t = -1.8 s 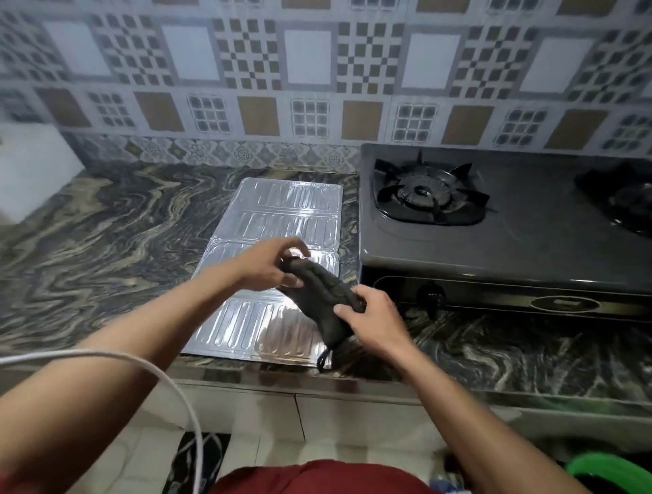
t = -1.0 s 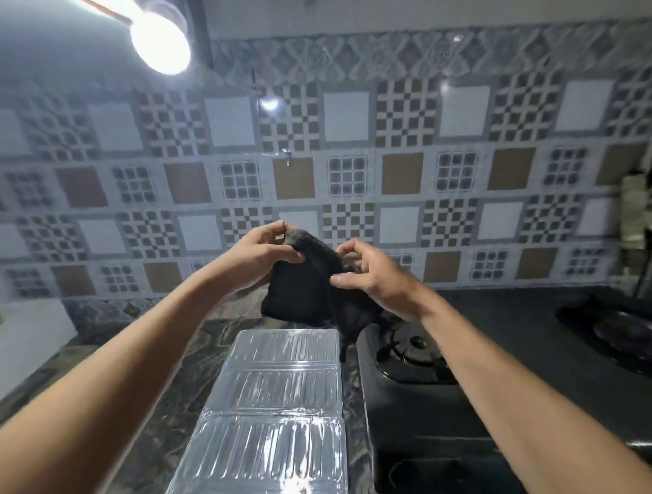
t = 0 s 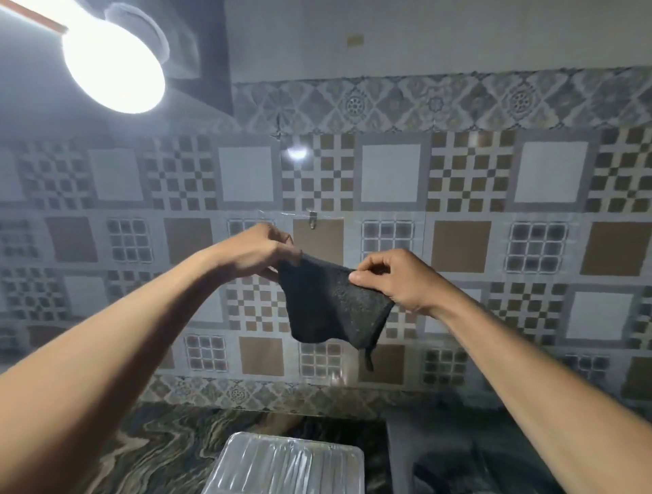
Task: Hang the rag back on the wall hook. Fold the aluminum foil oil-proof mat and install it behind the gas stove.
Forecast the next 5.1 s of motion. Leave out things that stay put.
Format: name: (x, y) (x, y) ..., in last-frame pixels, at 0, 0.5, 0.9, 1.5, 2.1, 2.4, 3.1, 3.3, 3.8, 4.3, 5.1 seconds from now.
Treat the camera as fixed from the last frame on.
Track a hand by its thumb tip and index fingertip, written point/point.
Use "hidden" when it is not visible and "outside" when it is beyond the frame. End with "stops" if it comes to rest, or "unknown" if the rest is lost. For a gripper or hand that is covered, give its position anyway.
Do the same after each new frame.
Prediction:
dark gray rag: (331, 303) (314, 244) (307, 231) (311, 242) stops
aluminum foil oil-proof mat: (290, 471) (290, 471) (290, 471) (290, 471) (290, 471) (290, 471) (290, 471) outside outside outside outside
left hand: (304, 260)/(291, 264) (298, 223)/(305, 215) (305, 207)/(300, 198) (286, 247)/(299, 228) (281, 323)/(253, 290) (228, 434)/(185, 415) outside outside outside outside (145, 474)/outside
right hand: (346, 279)/(349, 283) (339, 221)/(320, 224) (325, 209)/(316, 206) (340, 244)/(317, 230) (297, 295)/(297, 265) (261, 398)/(258, 350) outside outside outside (221, 452)/(215, 440) (242, 420)/(184, 447)

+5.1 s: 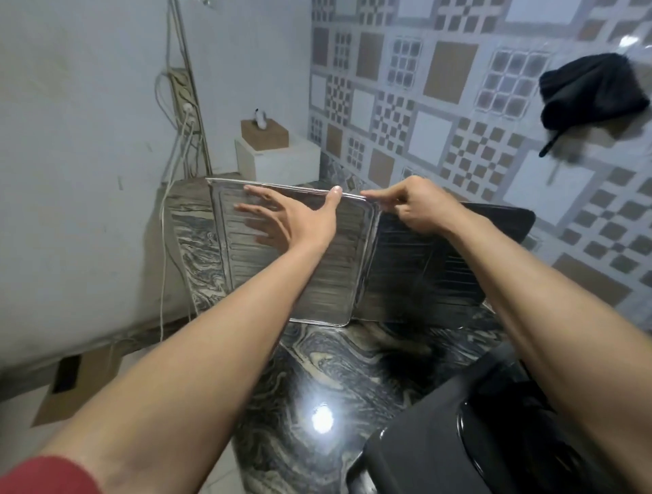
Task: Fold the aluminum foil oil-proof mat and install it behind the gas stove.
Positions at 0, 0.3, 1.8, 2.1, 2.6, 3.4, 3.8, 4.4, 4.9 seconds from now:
aluminum foil oil-proof mat: (367, 260) (369, 257) (398, 263) (468, 258) (596, 286) outside outside outside outside
left hand: (338, 186)/(247, 190) (340, 186)/(254, 191) (339, 196)/(311, 189) (350, 216)/(362, 203) (412, 230)/(461, 224) (498, 250)/(563, 241) (531, 261)/(576, 242) (570, 281)/(621, 256) (555, 280)/(578, 239)
right hand: (401, 206)/(361, 193) (390, 205)/(360, 195) (413, 212)/(384, 185) (475, 211)/(443, 183) (628, 259)/(582, 226) outside outside outside (603, 246)/(588, 227)

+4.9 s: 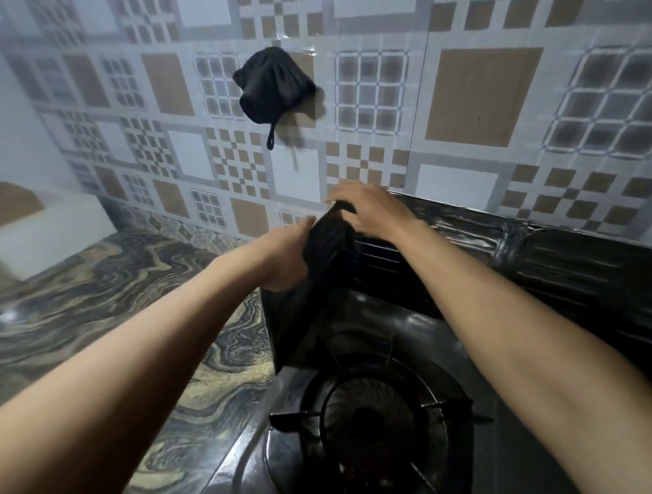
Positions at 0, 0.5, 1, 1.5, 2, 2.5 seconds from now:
aluminum foil oil-proof mat: (448, 250) (452, 248) (462, 246) (456, 272) (449, 268) (464, 265)
left hand: (303, 263)/(313, 216) (297, 267)/(311, 206) (297, 260)/(319, 200) (310, 247)/(324, 193) (321, 255)/(333, 192) (457, 265)/(460, 211)
right hand: (341, 211)/(327, 199) (331, 244)/(324, 182) (333, 248)/(327, 182) (449, 253)/(428, 218) (430, 261)/(417, 212) (552, 285)/(536, 239)

